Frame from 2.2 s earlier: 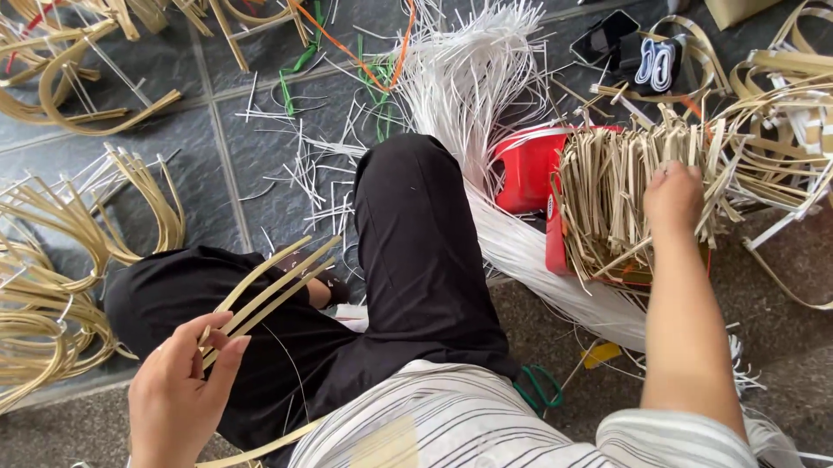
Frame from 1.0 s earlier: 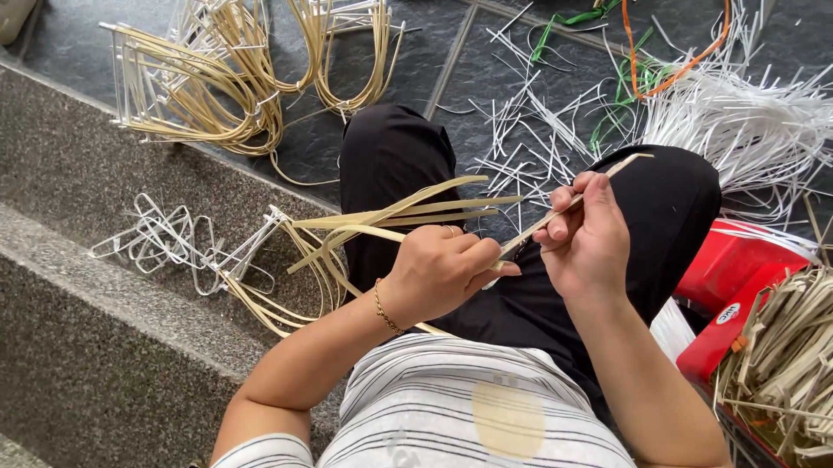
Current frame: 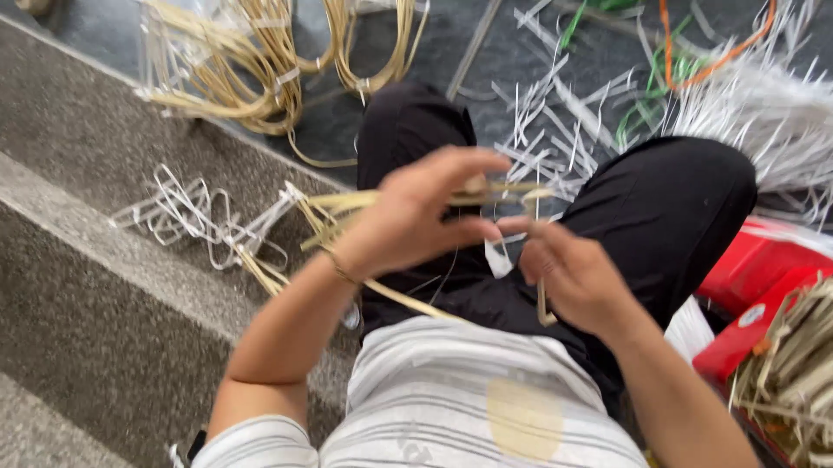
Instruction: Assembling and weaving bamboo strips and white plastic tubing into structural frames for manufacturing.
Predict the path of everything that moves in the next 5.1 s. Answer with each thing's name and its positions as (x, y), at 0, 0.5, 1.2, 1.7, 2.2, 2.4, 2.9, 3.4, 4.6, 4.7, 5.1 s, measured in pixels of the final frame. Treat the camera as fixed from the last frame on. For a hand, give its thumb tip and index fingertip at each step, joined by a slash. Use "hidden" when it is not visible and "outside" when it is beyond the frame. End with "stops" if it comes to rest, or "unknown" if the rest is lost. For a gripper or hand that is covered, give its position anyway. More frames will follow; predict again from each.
short bamboo strip with bent ends: (539, 260) (543, 249) (509, 264) (507, 274) (504, 274) (508, 272) (517, 269) (506, 272) (484, 265) stops
bunch of long curved bamboo strips: (341, 211) (336, 201) (341, 189) (364, 203) (410, 182) (433, 181) (445, 179) (393, 190) (344, 211) (345, 207) (343, 201)
white plastic binding strip: hidden hidden hidden hidden hidden hidden hidden hidden (682, 156) (657, 164) (572, 190)
left hand: (489, 224)/(500, 168) (250, 129)/(258, 115) (471, 190)/(482, 170) (519, 233)/(527, 226) (516, 231)/(521, 220) (510, 219)/(516, 214) (515, 219)/(523, 214) (512, 224)/(517, 221) (490, 212)/(493, 209) (493, 210)/(496, 207) (510, 219)/(512, 207)
right hand: (530, 245)/(512, 234) (535, 251)/(520, 252) (503, 262)/(497, 269) (499, 267)/(493, 274) (502, 266)/(492, 258) (692, 287)/(680, 272) (666, 336)/(673, 343) outside unknown

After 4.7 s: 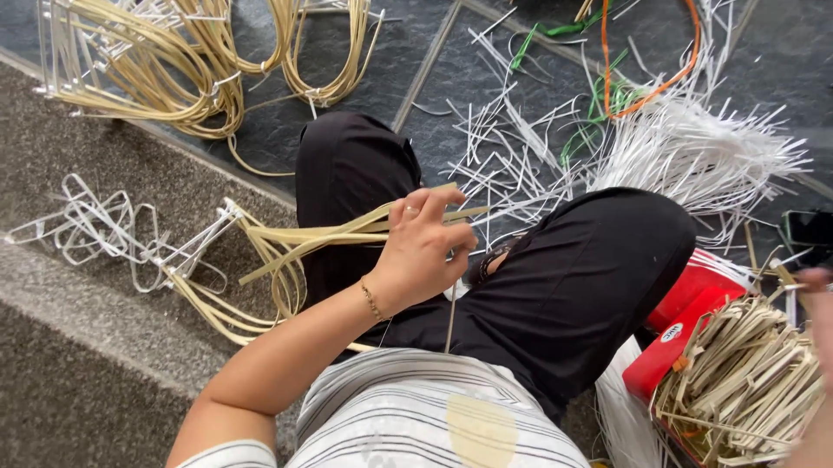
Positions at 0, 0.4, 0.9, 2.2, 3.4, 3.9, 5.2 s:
short bamboo strip with bent ends: (453, 306) (455, 305) (453, 308) (461, 305) (458, 298) (470, 307) (458, 306)
white plastic binding strip: (614, 227) (538, 243) (528, 246) (525, 229) (505, 246) (501, 284) (478, 278)
left hand: (462, 253)/(466, 251) (480, 265)/(482, 254) (476, 265)/(480, 257) (492, 268)/(482, 261) (463, 249)/(468, 245) (479, 289)/(485, 282) (461, 272)/(464, 263)

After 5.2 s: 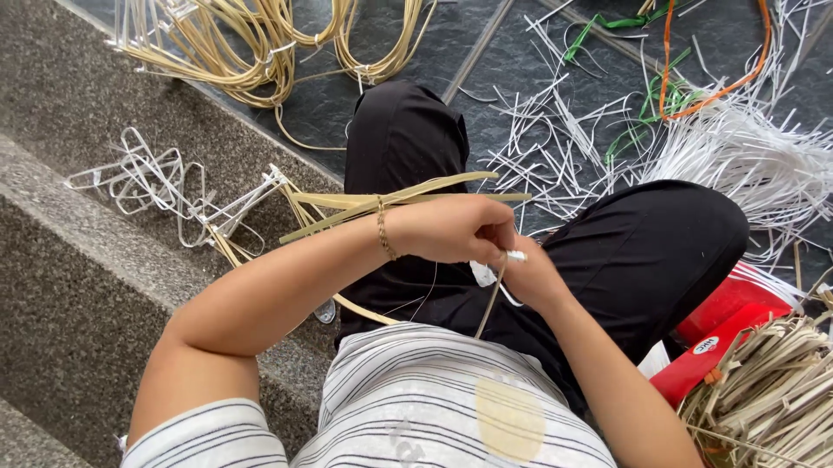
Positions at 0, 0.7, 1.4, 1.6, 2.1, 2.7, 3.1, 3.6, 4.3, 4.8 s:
short bamboo strip with bent ends: (493, 296) (491, 298) (502, 302) (509, 308) (504, 291) (509, 329) (514, 334) (536, 299) (574, 283) (568, 191)
bunch of long curved bamboo strips: (341, 212) (342, 216) (360, 223) (360, 224) (358, 219) (367, 240) (371, 240) (330, 310) (351, 268) (391, 235)
white plastic binding strip: (513, 270) (606, 281) (622, 234) (618, 221) (566, 375) (638, 356) (640, 367) (600, 214) (620, 287) (637, 223)
left hand: (500, 262)/(502, 254) (504, 256)/(514, 251) (523, 269)/(505, 252) (516, 281)/(513, 273) (508, 254)/(513, 242) (519, 287)/(528, 280) (528, 296)/(533, 285) (528, 225)/(517, 231) (522, 238)/(517, 240) (505, 176)/(487, 174)
right hand: (486, 252)/(483, 249) (784, 331)/(769, 356) (550, 235)/(535, 246) (524, 225)/(519, 235) (499, 337)/(493, 309) (541, 249)/(515, 260) (592, 255)/(572, 249) (683, 303)/(646, 278) (504, 293)/(502, 287) (592, 258)/(577, 251)

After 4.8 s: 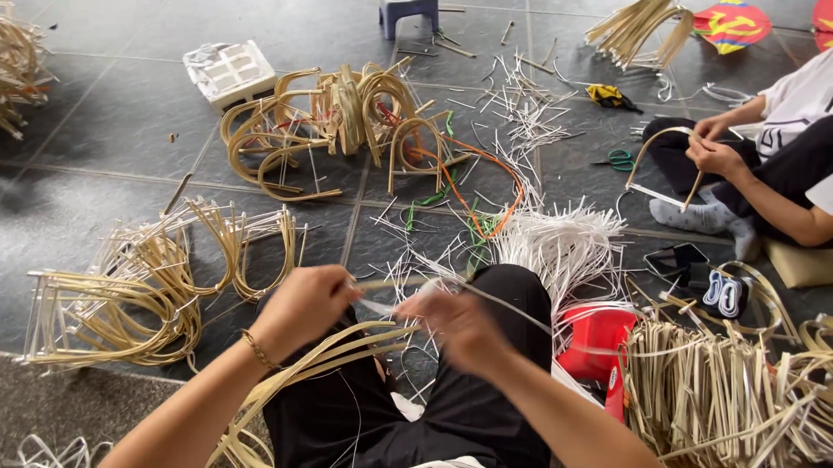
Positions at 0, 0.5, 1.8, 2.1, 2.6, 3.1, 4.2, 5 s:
short bamboo strip with bent ends: (406, 282) (390, 334) (413, 363) (410, 354) (428, 364) (429, 362) (421, 386) (386, 351)
bunch of long curved bamboo strips: (284, 380) (243, 419) (241, 437) (249, 432) (237, 424) stops
white plastic binding strip: (456, 282) (450, 383) (378, 321) (381, 321) (368, 345) (378, 357) (447, 334) (376, 366)
left hand: (355, 292)/(346, 296) (333, 321)/(322, 321) (350, 360)/(344, 347) (353, 349)/(344, 339) (356, 347)/(352, 338) (363, 356)/(357, 347) (363, 365)/(369, 360) (356, 350)/(353, 345)
right hand: (438, 320)/(427, 320) (581, 334)/(571, 330) (391, 317)/(386, 327) (401, 319)/(400, 318) (372, 367)/(360, 377) (374, 390)/(375, 406) (507, 306)/(496, 275) (398, 390)/(395, 392)

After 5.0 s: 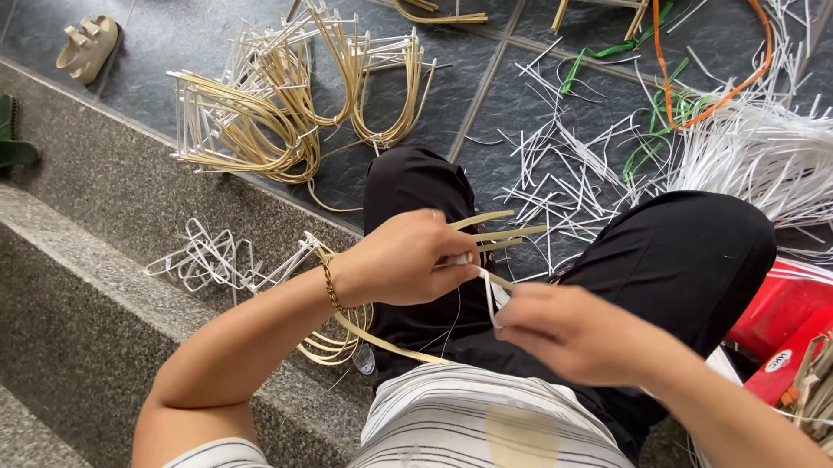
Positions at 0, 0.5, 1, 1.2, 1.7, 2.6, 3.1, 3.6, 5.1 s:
short bamboo strip with bent ends: (508, 285) (548, 301) (543, 324) (572, 324) (562, 323) (540, 313) (523, 292) (548, 302) (545, 317)
bunch of long curved bamboo strips: (345, 321) (357, 329) (363, 254) (365, 250) (364, 252) (362, 253) (364, 253) (366, 255) (370, 258)
white plastic binding strip: (491, 296) (487, 332) (507, 290) (497, 315) (504, 306) (528, 276) (511, 298) (502, 318) (536, 281)
left hand: (473, 275)/(470, 267) (474, 279)/(460, 267) (476, 302)/(469, 294) (487, 292)/(480, 288) (491, 297)/(488, 294) (483, 300)/(467, 294) (488, 289)/(475, 283) (486, 284)/(475, 284) (502, 301)/(479, 299)
right hand: (511, 328)/(506, 327) (499, 307)/(480, 284) (523, 303)/(529, 307) (501, 351)/(499, 350) (504, 335)/(493, 340) (565, 291)/(545, 289) (538, 324)/(522, 320) (519, 342)/(517, 340) (563, 282)/(550, 284)

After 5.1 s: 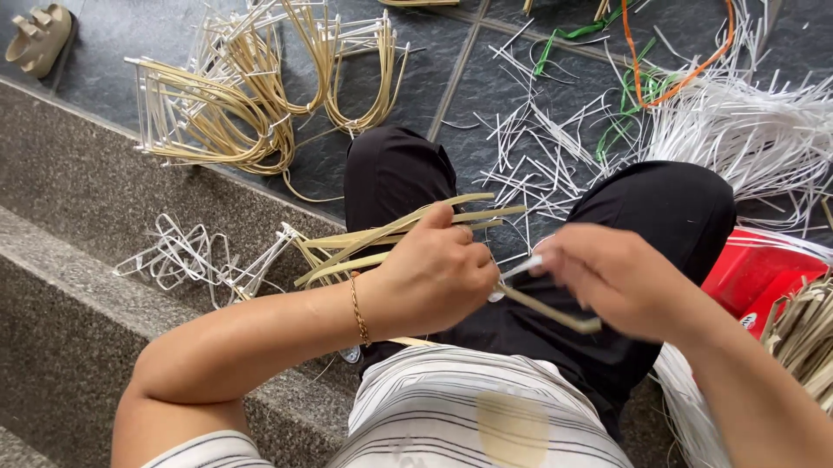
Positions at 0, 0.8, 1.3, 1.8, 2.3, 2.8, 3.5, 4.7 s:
short bamboo strip with bent ends: (531, 303) (547, 315) (534, 309) (537, 328) (525, 315) (520, 291) (524, 299) (501, 282)
white plastic binding strip: (521, 268) (513, 283) (519, 271) (512, 298) (522, 294) (532, 279) (506, 316) (500, 306)
left hand: (488, 288)/(464, 288) (501, 295)/(479, 293) (499, 299)/(475, 295) (500, 327)/(486, 310) (484, 307)/(470, 304) (490, 293)/(473, 287) stops
right hand: (547, 268)/(535, 271) (517, 281)/(509, 286) (533, 269)/(528, 269) (518, 291)/(507, 290) (541, 308)/(541, 315) (557, 293)/(544, 289) (508, 351)/(493, 343) (520, 338)/(506, 331)

